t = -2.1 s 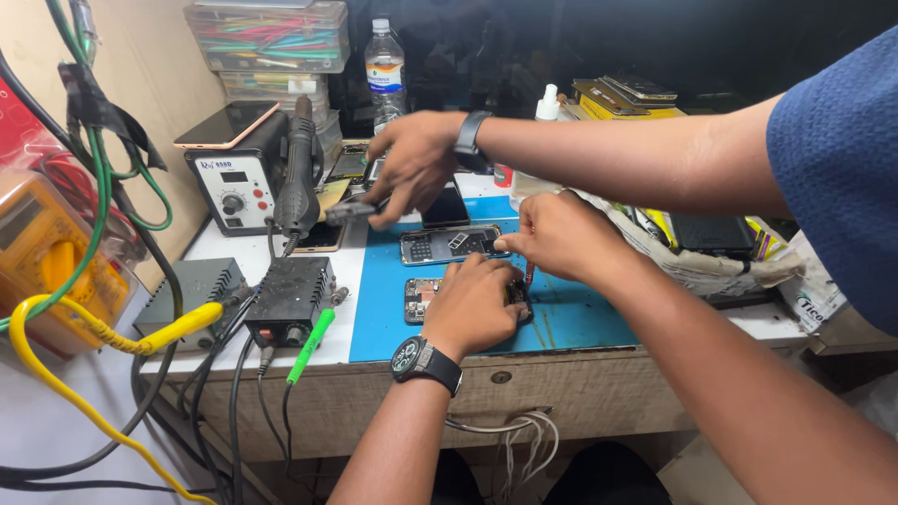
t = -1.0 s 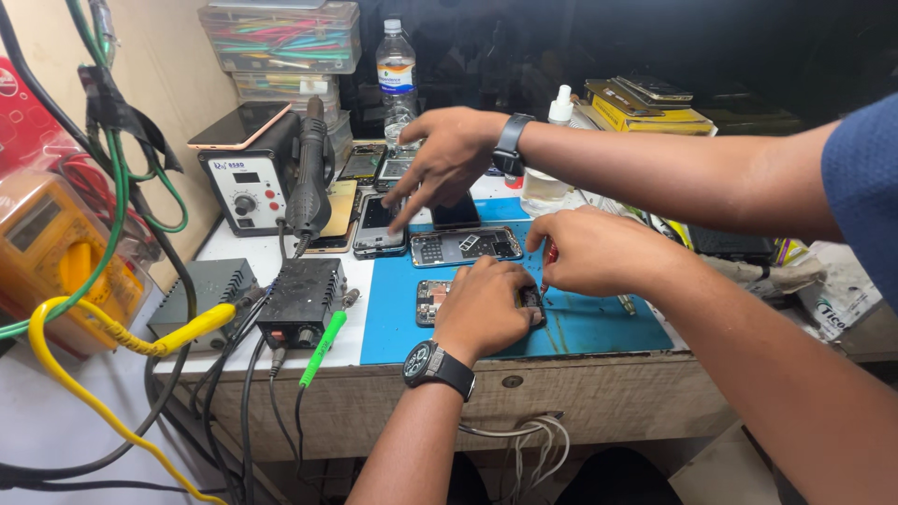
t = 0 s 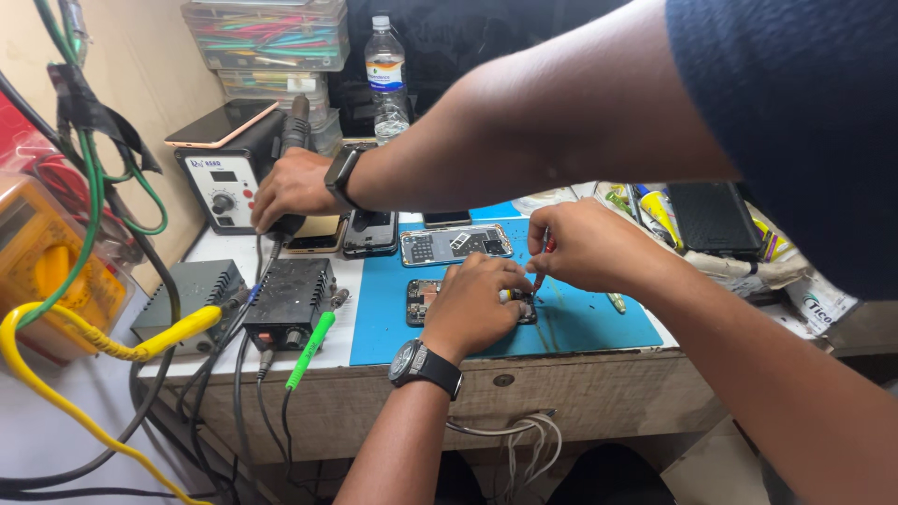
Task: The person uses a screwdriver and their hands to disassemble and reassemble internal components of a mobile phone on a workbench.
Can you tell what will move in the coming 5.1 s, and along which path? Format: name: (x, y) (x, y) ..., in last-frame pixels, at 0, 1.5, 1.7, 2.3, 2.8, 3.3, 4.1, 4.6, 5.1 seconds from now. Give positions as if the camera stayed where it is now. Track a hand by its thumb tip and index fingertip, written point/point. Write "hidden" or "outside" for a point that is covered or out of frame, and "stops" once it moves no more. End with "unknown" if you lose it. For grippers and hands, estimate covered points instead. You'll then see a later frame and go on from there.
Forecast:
red precision screwdriver: (544, 255) (588, 264) (586, 265) (594, 271) (596, 271) (587, 272) (583, 271) (585, 265) (587, 263)
left hand: (519, 307)/(530, 296) (537, 312)/(537, 301) (536, 314)/(534, 302) (527, 302)/(533, 294) (531, 316)/(521, 288) (532, 316)/(522, 288) (527, 303)/(523, 284) (507, 270)/(506, 269) (467, 222)/(471, 217)
right hand: (540, 272)/(543, 253) (578, 262)/(595, 254) (579, 263)/(595, 254) (577, 271)/(596, 254) (585, 271)/(610, 250) (577, 272)/(598, 250) stops

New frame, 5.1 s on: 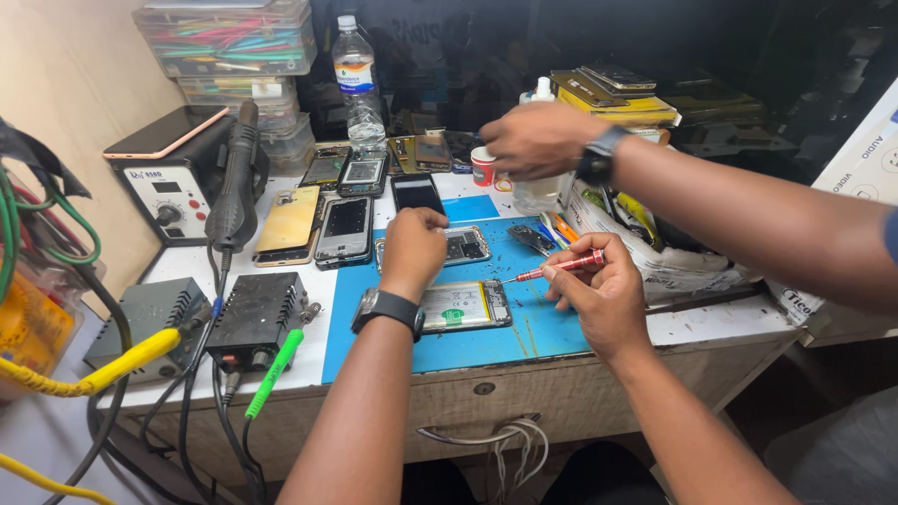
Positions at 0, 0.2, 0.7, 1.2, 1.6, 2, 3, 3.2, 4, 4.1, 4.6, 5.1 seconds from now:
red precision screwdriver: (564, 265) (563, 265) (561, 265) (560, 267) (562, 262) (565, 262) (567, 258) (563, 258) (500, 242) (501, 252) (500, 257) (500, 247)
left hand: (438, 226)/(442, 221) (442, 231)/(444, 228) (501, 325)/(487, 287) (501, 328)/(491, 286) (502, 330)/(492, 267) (501, 334)/(498, 255) (499, 333)/(503, 261) (500, 333)/(502, 263) (502, 327)/(487, 263) (503, 326)/(486, 267) (501, 325)/(488, 277) (501, 325)/(489, 276)
right hand: (549, 270)/(571, 250) (549, 270)/(572, 250) (552, 267)/(578, 232) (549, 270)/(571, 232) (558, 264)/(579, 225) (561, 262)/(584, 223) (562, 264)/(590, 231) (557, 264)/(583, 233) (479, 231)/(507, 237) (478, 231)/(506, 228) (484, 249)/(507, 238) (498, 235)/(463, 219)

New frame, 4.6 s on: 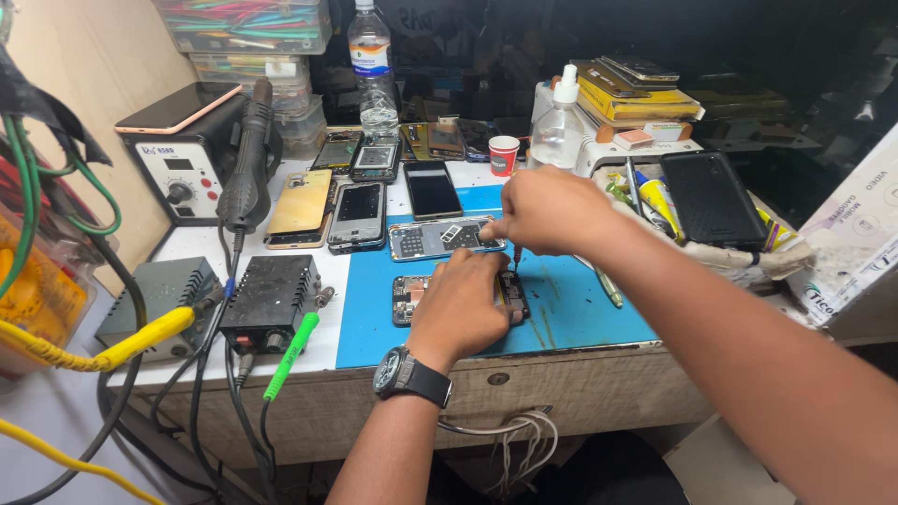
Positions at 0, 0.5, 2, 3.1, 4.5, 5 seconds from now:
red precision screwdriver: (518, 247) (521, 235) (534, 233) (544, 221) (577, 266) (573, 266)
left hand: (519, 315)/(506, 266) (518, 315)/(507, 265) (518, 316)/(511, 267) (500, 281)/(465, 235) (498, 295)/(498, 273) (498, 296)/(499, 274)
right hand: (503, 238)/(525, 228) (520, 223)/(484, 206) (530, 234)/(537, 223) (532, 222)/(544, 213) (572, 248)/(592, 230) (569, 247)/(586, 230)

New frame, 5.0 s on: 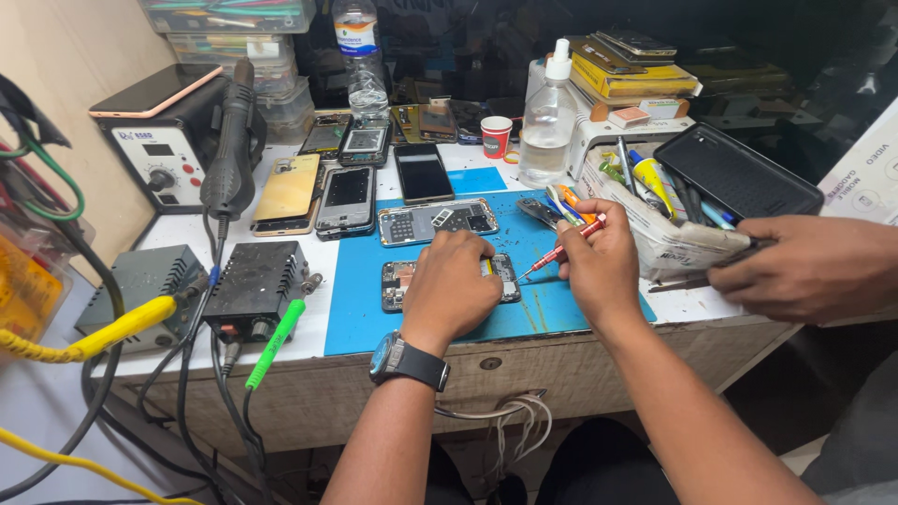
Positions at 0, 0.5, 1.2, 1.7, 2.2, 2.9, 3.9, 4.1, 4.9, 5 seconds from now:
red precision screwdriver: (564, 245) (567, 244) (579, 247) (563, 253) (563, 254) (536, 253) (524, 258) (527, 246) stops
left hand: (488, 278)/(489, 255) (501, 292)/(494, 255) (491, 297)/(509, 238) (492, 297)/(505, 240) (493, 297)/(505, 240) (492, 297)/(500, 251) (493, 297)/(500, 256) (496, 295)/(503, 252) (507, 298)/(505, 259) (509, 298)/(505, 260)
right hand: (559, 227)/(577, 209) (566, 220)/(582, 207) (577, 223)/(597, 202) (555, 235)/(577, 213) (556, 235)/(577, 215) (522, 259)/(525, 247) (514, 247)/(537, 241) (539, 235)/(498, 225) (540, 250)/(478, 240) (551, 251)/(489, 222)

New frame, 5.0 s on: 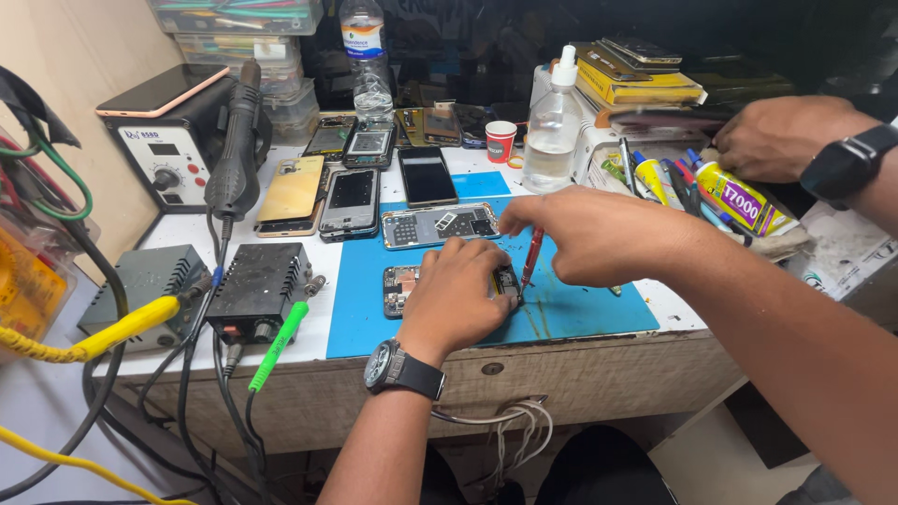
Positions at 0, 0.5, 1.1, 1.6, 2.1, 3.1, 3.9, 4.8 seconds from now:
red precision screwdriver: (533, 254) (534, 258) (540, 230) (505, 207) (507, 204) (575, 249) (579, 249) (578, 235)
left hand: (512, 302)/(508, 264) (510, 300)/(506, 259) (508, 293)/(505, 255) (469, 271)/(470, 225) (482, 264)/(458, 220) (477, 264)/(485, 245) (494, 289)/(509, 236) (489, 289)/(515, 235)
right hand: (556, 256)/(493, 226) (526, 265)/(540, 250) (532, 239)/(539, 227) (492, 210)/(502, 204) (497, 205)/(507, 196) (573, 229)/(596, 213) (579, 229)/(599, 212) (588, 221)/(606, 207)

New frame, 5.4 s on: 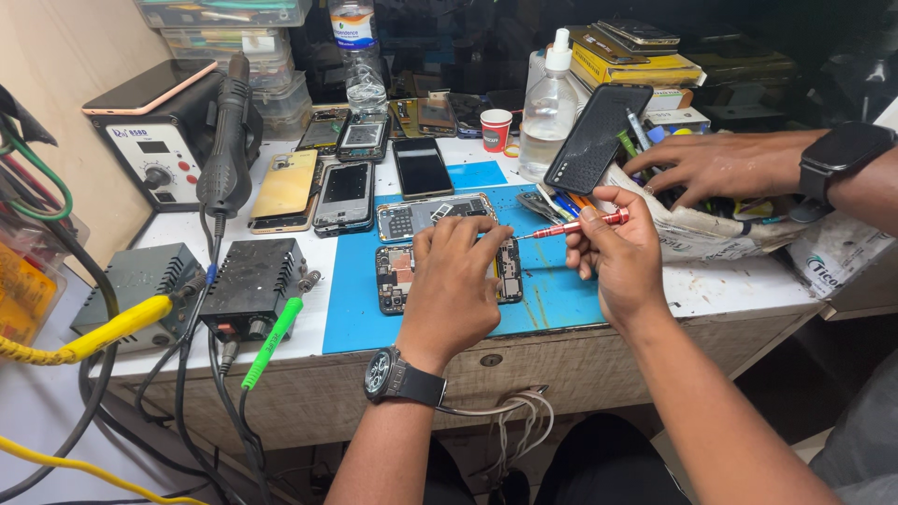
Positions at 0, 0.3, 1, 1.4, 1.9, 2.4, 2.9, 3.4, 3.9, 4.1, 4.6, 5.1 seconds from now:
red precision screwdriver: (574, 226) (572, 230) (573, 216) (569, 238) (528, 232) (528, 232) (528, 232) (528, 232) (528, 232) (528, 232) hidden hidden
small black phone speaker module: (509, 269) (509, 269) (510, 299) (515, 294) (510, 280) (545, 229) (526, 222) (473, 188) (468, 211) stops
left hand: (489, 283)/(508, 233) (488, 284)/(506, 235) (490, 281)/(503, 256) (525, 307)/(514, 279) (523, 295)/(506, 265) (504, 247)/(489, 244) (475, 268)/(480, 244) (442, 254)/(448, 230) (442, 251)/(448, 229) (442, 251)/(450, 231) (468, 264)/(468, 246) (474, 271)/(478, 246)
right hand: (588, 210)/(595, 194) (590, 211)/(590, 196) (581, 215)/(593, 203) (556, 243)/(545, 241) (550, 240)/(546, 230) (542, 251)/(535, 242) (547, 238)/(548, 228) (490, 199)/(491, 201) (498, 189)/(504, 184) (533, 200)/(536, 196) (520, 270)/(511, 251) (496, 316)/(501, 224)

